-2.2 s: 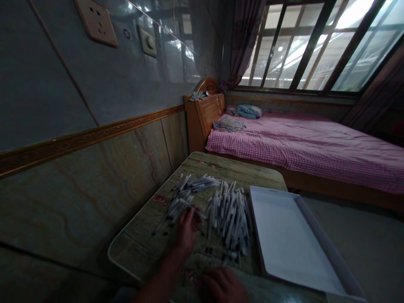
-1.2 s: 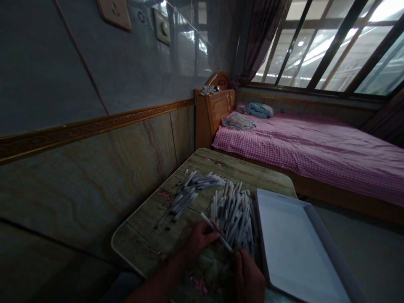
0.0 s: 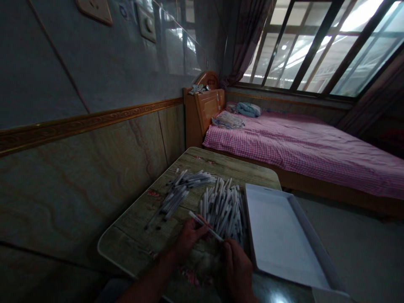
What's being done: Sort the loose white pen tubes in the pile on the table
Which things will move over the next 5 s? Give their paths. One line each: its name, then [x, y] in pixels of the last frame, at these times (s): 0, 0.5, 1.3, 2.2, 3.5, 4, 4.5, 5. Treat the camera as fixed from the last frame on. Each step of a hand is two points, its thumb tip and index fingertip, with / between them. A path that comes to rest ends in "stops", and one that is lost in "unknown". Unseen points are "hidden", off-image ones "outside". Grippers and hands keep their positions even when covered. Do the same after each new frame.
white pen tube: [206, 226] [206, 227] [206, 227] [198, 217] [210, 234] [210, 230] [228, 226] hidden
white pen tube: hidden hidden hidden hidden hidden hidden [174, 205] [192, 206]
left hand: [211, 226]/[207, 228] [211, 226]/[207, 227] [210, 226]/[207, 227] [198, 214]/[196, 216] [189, 208]/[193, 212] [204, 219]/[207, 221] [176, 203]/[178, 206] [191, 209]/[193, 205]
right hand: [227, 245]/[221, 245] [226, 245]/[222, 245] [226, 244]/[222, 243] [220, 246]/[217, 248] [221, 250]/[218, 246] [221, 248]/[216, 240] [229, 249]/[227, 238] [232, 240]/[233, 228]

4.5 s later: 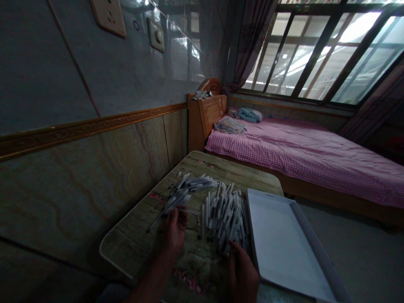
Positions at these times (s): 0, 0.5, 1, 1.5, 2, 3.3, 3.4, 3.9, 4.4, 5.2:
white pen tube: [176, 208] [194, 210] [196, 220] hidden hidden hidden hidden hidden hidden hidden
white pen tube: hidden hidden hidden hidden hidden [204, 224] [206, 229] [206, 234] stops
left hand: [179, 206]/[180, 210] [194, 213]/[195, 209] [202, 220]/[204, 213] [197, 217]/[199, 210] [189, 210]/[192, 205] [209, 228]/[206, 224] [212, 233]/[209, 231] [214, 236]/[210, 237] stops
right hand: [231, 255]/[229, 244] [234, 246]/[235, 234] [232, 247]/[232, 236] [234, 249]/[232, 239] [232, 252]/[229, 242] [229, 253]/[224, 247] [229, 252]/[223, 253] [226, 253]/[220, 255] [227, 251]/[222, 254] [229, 249]/[223, 251]

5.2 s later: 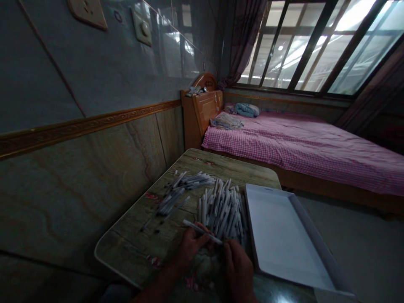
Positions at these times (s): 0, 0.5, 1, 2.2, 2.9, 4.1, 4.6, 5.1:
white pen tube: [203, 231] [203, 231] [203, 231] [200, 228] hidden [198, 226] [213, 236] [211, 242]
right hand: [227, 245]/[221, 248] [226, 246]/[222, 248] [227, 248]/[224, 244] [228, 246]/[225, 238] [226, 245]/[225, 247] [232, 242]/[231, 251] [216, 256]/[211, 249] [219, 255]/[214, 254]

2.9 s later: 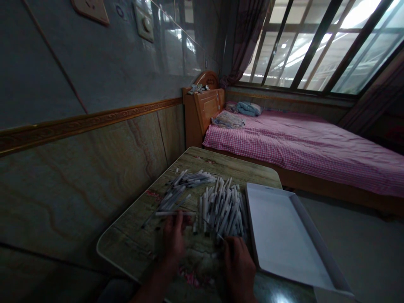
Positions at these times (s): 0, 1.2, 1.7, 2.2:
white pen tube: hidden [199, 224] [213, 234] [211, 240]
right hand: [227, 243]/[225, 246] [233, 240]/[232, 249] [217, 254]/[211, 247] [220, 253]/[215, 251]

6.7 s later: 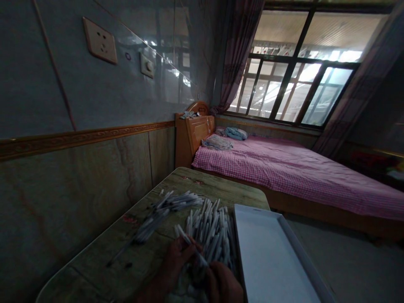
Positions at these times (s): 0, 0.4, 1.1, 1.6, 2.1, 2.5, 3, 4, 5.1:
white pen tube: [193, 247] [192, 246] [194, 245] [193, 244] [192, 242] [184, 234] [189, 238] [165, 224] [194, 254]
left hand: [196, 245]/[193, 247] [198, 244]/[195, 246] [198, 243]/[196, 245] [198, 242]/[195, 244] [196, 239]/[193, 243] [183, 229]/[182, 233] [189, 233]/[186, 235] [168, 220]/[169, 225] [184, 234]/[192, 232]
right hand: [209, 271]/[206, 274] [211, 268]/[208, 269] [216, 262]/[211, 262] [215, 262]/[212, 263] [215, 261]/[213, 261] [211, 264]/[209, 262] [208, 266]/[209, 265] [211, 269]/[213, 282] [206, 276]/[203, 283]

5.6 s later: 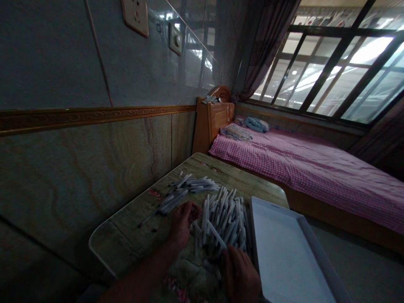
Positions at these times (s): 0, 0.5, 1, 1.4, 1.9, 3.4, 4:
white pen tube: [217, 236] [228, 230] hidden hidden hidden hidden hidden
left hand: [193, 203]/[196, 209] [194, 204]/[195, 205] [212, 225]/[215, 214] [203, 215]/[208, 209] [209, 218]/[212, 208] [196, 205]/[202, 200] [171, 233]/[175, 217]
right hand: [226, 254]/[225, 248] [230, 248]/[233, 234] [224, 253]/[221, 244] [238, 256]/[234, 244] [210, 265]/[212, 238] [205, 251]/[200, 236] [204, 265]/[192, 254]

